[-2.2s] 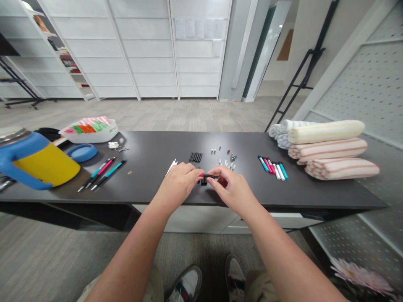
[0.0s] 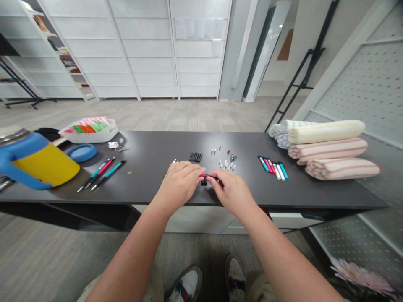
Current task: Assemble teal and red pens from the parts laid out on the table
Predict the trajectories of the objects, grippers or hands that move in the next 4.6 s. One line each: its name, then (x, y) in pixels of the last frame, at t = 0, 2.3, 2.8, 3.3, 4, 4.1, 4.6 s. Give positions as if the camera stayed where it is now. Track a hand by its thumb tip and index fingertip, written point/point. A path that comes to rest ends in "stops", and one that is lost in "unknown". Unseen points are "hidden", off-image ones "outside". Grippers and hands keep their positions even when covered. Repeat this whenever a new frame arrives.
red pen barrel: (202, 175) (163, 162) (162, 162) (161, 164) (166, 155) (172, 157) (194, 172)
thin black pen tube: (213, 178) (156, 145) (155, 145) (153, 146) (165, 146) (174, 148) (206, 169)
black rubber pen grip: (206, 179) (206, 179) (206, 179) (206, 179) (208, 179) (211, 174) (220, 167)
left hand: (200, 178)/(204, 173) (160, 153)/(163, 152) (159, 153)/(162, 152) (158, 153)/(160, 153) (166, 156)/(169, 154) (172, 158)/(173, 155) (197, 175)/(201, 171)

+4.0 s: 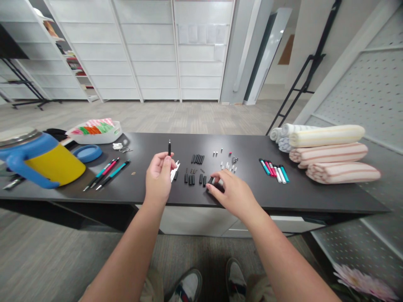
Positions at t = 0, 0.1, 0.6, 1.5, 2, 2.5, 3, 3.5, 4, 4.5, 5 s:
red pen barrel: (169, 156) (175, 158) (197, 173) (197, 173) (197, 173) (197, 174) (198, 177) (199, 177) (198, 176) (198, 178) (198, 181)
thin black pen tube: (169, 148) (177, 150) (208, 171) (208, 171) (208, 171) (208, 172) (208, 173) hidden hidden hidden hidden
black rubber pen grip: (210, 180) (213, 176) (222, 169) (223, 168) (227, 167) (224, 168) (222, 170) (217, 172) (213, 172) (213, 175) (212, 180)
left hand: (170, 157)/(172, 156) (175, 160)/(177, 157) (200, 177)/(203, 172) (199, 176)/(202, 172) (199, 176)/(202, 172) (200, 177)/(203, 173) (202, 179)/(205, 175) (201, 179)/(205, 176) (200, 179)/(204, 176) (200, 180)/(205, 177) (202, 183)/(206, 181)
right hand: (210, 185)/(211, 179) (212, 182)/(212, 174) (224, 170)/(222, 167) (225, 170)/(227, 169) (226, 170)/(224, 164) (222, 170)/(227, 167) (221, 170)/(226, 169) (218, 174)/(223, 171) (223, 171)/(225, 169) (221, 176)/(229, 171) (220, 182)/(222, 177)

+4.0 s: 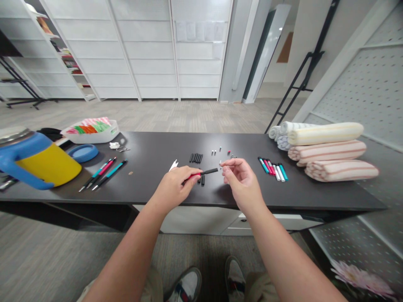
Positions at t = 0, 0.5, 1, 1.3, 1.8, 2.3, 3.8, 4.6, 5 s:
black rubber pen grip: (211, 171) (211, 174) (210, 179) (210, 181) (210, 182) (209, 182) (205, 174) stops
silver pen tip: hidden hidden hidden hidden hidden hidden hidden (238, 166) (217, 172)
left hand: (198, 178)/(202, 175) (199, 179)/(203, 176) (200, 182)/(204, 180) (201, 184)/(205, 181) (200, 185)/(204, 181) (201, 186)/(205, 181) (199, 178)/(199, 178) stops
right hand: (221, 170)/(223, 168) (219, 175)/(227, 170) (218, 181)/(221, 176) (218, 184)/(220, 177) (216, 187)/(219, 178) (215, 188)/(218, 178) (242, 166)/(235, 159) (240, 166)/(240, 167) (218, 173)/(218, 171)

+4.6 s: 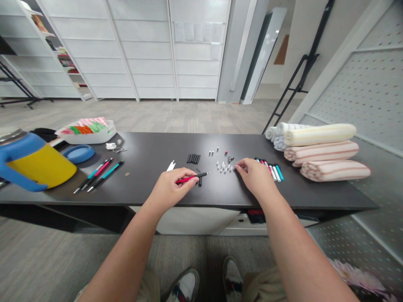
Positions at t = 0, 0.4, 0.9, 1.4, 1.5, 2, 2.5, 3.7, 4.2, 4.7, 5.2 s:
red pen barrel: (187, 178) (187, 179) (189, 181) (190, 181) (190, 182) (190, 183) (193, 181) (164, 165) (167, 165) (168, 165) (170, 162)
black rubber pen grip: (202, 174) (202, 175) (203, 178) (204, 180) (204, 180) (204, 181) (205, 180) (156, 150) (157, 152) (157, 152) (155, 155)
silver pen tip: (235, 167) (213, 173) (209, 177) (209, 180) (209, 180) hidden hidden (151, 143) (151, 146) (152, 146) (148, 152)
small pen push button: hidden hidden hidden hidden hidden hidden hidden hidden hidden (224, 154) (192, 171)
left hand: (196, 179)/(196, 178) (196, 180)/(197, 179) (197, 183)/(198, 181) (199, 185)/(200, 182) (198, 185)/(200, 183) (199, 186)/(201, 183) (199, 184)/(201, 182) (161, 157)/(164, 157) stops
right hand: (237, 166)/(237, 168) (215, 174)/(215, 172) (210, 179)/(208, 178) (210, 180)/(210, 185) (210, 180)/(211, 187) (210, 180)/(213, 190) (211, 178)/(216, 190) (221, 169)/(221, 180) (236, 152)/(234, 151) (227, 154)/(225, 154) (193, 171)/(196, 170)

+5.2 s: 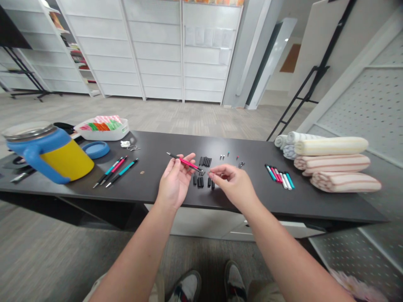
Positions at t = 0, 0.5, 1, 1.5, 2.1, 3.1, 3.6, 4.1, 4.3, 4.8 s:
red pen barrel: (188, 164) (198, 166) (202, 168) (202, 168) (200, 167) (201, 167) (200, 167) (199, 168) (199, 172) (201, 176)
black rubber pen grip: (174, 156) (183, 159) (187, 160) (186, 160) (186, 160) (186, 160) (187, 159) (187, 159) (190, 158) (196, 159)
silver pen tip: (168, 153) (177, 157) (181, 157) (180, 156) (180, 156) (180, 156) (181, 155) (181, 154) (187, 152) (194, 151)
small pen push button: (208, 174) (214, 174) (217, 175) (215, 175) (214, 174) (215, 175) (214, 175) hidden hidden hidden
left hand: (181, 158)/(182, 158) (191, 162)/(190, 161) (195, 163)/(195, 162) (199, 164)/(194, 162) (199, 163)/(194, 162) (198, 164)/(194, 162) (198, 164)/(194, 162) (197, 164)/(194, 161) (197, 165)/(197, 161) (201, 169)/(203, 166)
right hand: (210, 174)/(211, 173) (215, 177)/(216, 176) (217, 177)/(216, 176) (216, 178)/(213, 177) (214, 178)/(213, 178) (215, 178)/(214, 180) (216, 179)/(214, 182) (213, 182)/(212, 188) (208, 189)/(207, 194) (205, 197)/(205, 195)

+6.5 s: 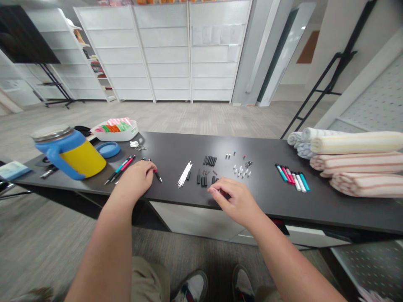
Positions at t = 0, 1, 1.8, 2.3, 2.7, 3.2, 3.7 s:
red pen barrel: (153, 169) (159, 164) (146, 162) (137, 161) (136, 164) stops
silver pen tip: (161, 180) hidden hidden hidden (127, 179) stops
teal pen barrel: (304, 181) (304, 181) (304, 181) (305, 178) (305, 177) (293, 162) (220, 186)
right hand: (212, 190)/(212, 197) (211, 192)/(211, 199) (225, 180)/(223, 185) (310, 176)/(309, 178) (305, 181)/(307, 184) (291, 168)/(294, 169) (216, 189)/(214, 186)

